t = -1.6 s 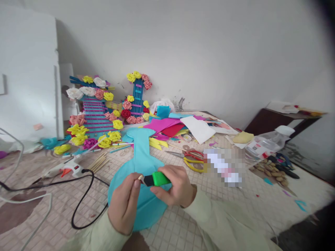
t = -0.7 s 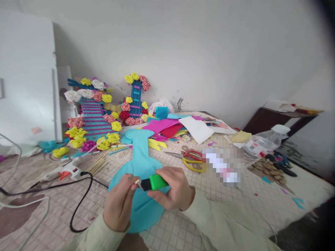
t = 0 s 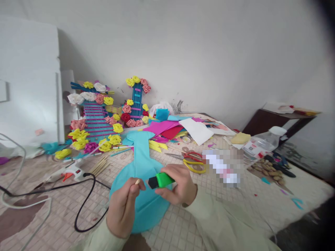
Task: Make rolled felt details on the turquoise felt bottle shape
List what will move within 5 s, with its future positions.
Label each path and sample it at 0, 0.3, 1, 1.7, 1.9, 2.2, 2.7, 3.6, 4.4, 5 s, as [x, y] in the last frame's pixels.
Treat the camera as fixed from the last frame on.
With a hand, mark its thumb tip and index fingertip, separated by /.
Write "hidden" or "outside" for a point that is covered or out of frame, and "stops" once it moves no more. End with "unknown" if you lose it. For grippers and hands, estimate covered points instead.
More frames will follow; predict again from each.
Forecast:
green and black utility knife: [163, 181] [161, 184] [161, 184] [172, 159] [166, 176] [163, 184] [163, 184] [160, 194] [158, 190] [182, 157]
short wooden stick: [137, 182] [141, 182] [142, 185] [140, 203] [137, 187] [141, 185] [144, 185] [138, 194] [135, 190] [134, 188]
left hand: [136, 185]/[143, 194] [141, 185]/[148, 185] [141, 187]/[147, 185] [140, 205]/[145, 214] [134, 188]/[141, 198] [141, 187]/[148, 186] [143, 188]/[149, 186] [134, 196]/[144, 194] [132, 194]/[141, 191] [134, 191]/[141, 195]
right hand: [155, 193]/[159, 178] [154, 196]/[159, 181] [153, 198]/[159, 183] [163, 166]/[168, 164] [158, 186]/[162, 174] [155, 196]/[161, 182] [155, 198]/[161, 183] [150, 209]/[158, 191] [149, 205]/[156, 188] [174, 160]/[179, 162]

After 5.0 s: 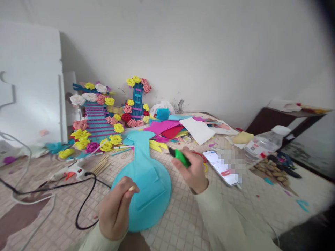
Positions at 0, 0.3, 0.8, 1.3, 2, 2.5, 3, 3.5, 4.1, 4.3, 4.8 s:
green and black utility knife: [181, 158] [162, 184] [160, 188] [160, 188] [183, 159] [177, 161] [168, 164] [160, 170] [151, 177] [150, 179] [158, 167]
short wooden stick: [132, 188] [137, 185] [140, 186] [141, 186] [139, 198] [135, 178] [130, 173] [129, 175] [129, 174] [128, 174] [129, 177]
left hand: [132, 192]/[139, 195] [136, 187]/[144, 191] [139, 189]/[147, 187] [139, 190]/[148, 185] [138, 203]/[141, 213] [135, 183]/[140, 189] [129, 178]/[136, 179] [128, 178]/[137, 180] [128, 177]/[137, 179] [127, 178]/[136, 179] [127, 181]/[136, 179]
right hand: [172, 160]/[178, 162] [154, 197]/[158, 186] [152, 202]/[159, 189] [152, 202]/[160, 189] [179, 160]/[183, 163] [217, 150]/[220, 162] [162, 170]/[166, 168] unknown

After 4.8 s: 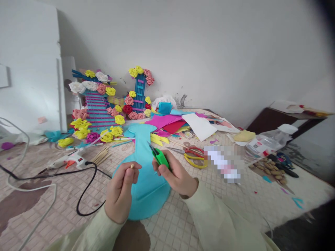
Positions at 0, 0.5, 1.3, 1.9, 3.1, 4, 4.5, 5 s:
green and black utility knife: [161, 159] [159, 173] [158, 177] [158, 177] [163, 173] [160, 179] [160, 174] [177, 157]
short wooden stick: [132, 167] [135, 173] [137, 175] [138, 175] hidden [137, 176] [140, 187] [129, 171]
left hand: [129, 170]/[138, 169] [133, 176]/[141, 177] [135, 177]/[145, 180] [136, 178]/[146, 178] unknown
right hand: [160, 166]/[154, 162] [153, 188]/[154, 173] [150, 192]/[157, 176] [150, 190]/[158, 176] [155, 185]/[161, 174] [150, 192]/[159, 179] [151, 182]/[162, 176] [170, 156]/[170, 150]

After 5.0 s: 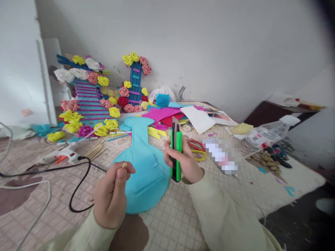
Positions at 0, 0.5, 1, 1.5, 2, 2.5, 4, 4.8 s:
green and black utility knife: [176, 151] [170, 157] [161, 151] [180, 128] [187, 135] stops
short wooden stick: [125, 166] [145, 183] [139, 177] [125, 168] [128, 159] [142, 151] [161, 157] [163, 156]
left hand: [122, 169]/[133, 175] [168, 188]/[148, 183] [160, 179]/[142, 178] [127, 154]/[129, 169] [132, 155]/[137, 161] [137, 160]/[138, 160] [134, 157]/[133, 156] [138, 159]/[137, 158]
right hand: [169, 149]/[169, 143] [165, 155]/[167, 144] [156, 157]/[153, 148] [180, 132]/[180, 128] [151, 142]/[147, 138] [152, 142]/[150, 145] [162, 157]/[162, 158] [167, 153]/[165, 151]

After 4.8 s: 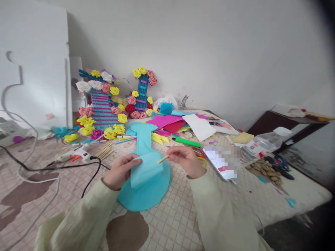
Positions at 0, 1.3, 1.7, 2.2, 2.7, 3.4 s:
short wooden stick: [164, 159] [144, 161] [152, 164] [150, 165] [151, 163] [166, 154]
turquoise felt sheet: [147, 170] [152, 192] [152, 190] [155, 191] [153, 192] [151, 188]
left hand: [142, 160]/[141, 160] [141, 163]/[142, 163] [147, 166]/[148, 165] [150, 169]/[150, 167] [146, 164]/[146, 164] [142, 159]/[143, 154]
right hand: [168, 156]/[166, 154] [159, 178]/[155, 181] [158, 170]/[156, 159] [154, 163]/[154, 163] [153, 164]/[151, 160] [163, 151]/[160, 154]

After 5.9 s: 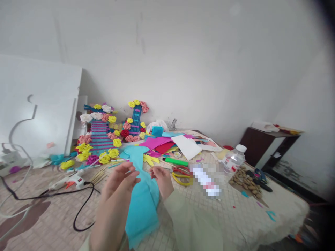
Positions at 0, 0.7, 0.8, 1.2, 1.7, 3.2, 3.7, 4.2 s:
green and black utility knife: [176, 162] [171, 160] [170, 158] [161, 147] [142, 171] [145, 181] stops
short wooden stick: [150, 173] [137, 170] [136, 170] [129, 171] [129, 176] [133, 177] stops
left hand: [133, 174]/[134, 165] [137, 165]/[142, 168] [136, 165]/[140, 170] [128, 167]/[134, 172] [129, 172]/[135, 177] [133, 181]/[137, 178] unknown
right hand: [154, 167]/[149, 171] [172, 159]/[173, 158] unknown

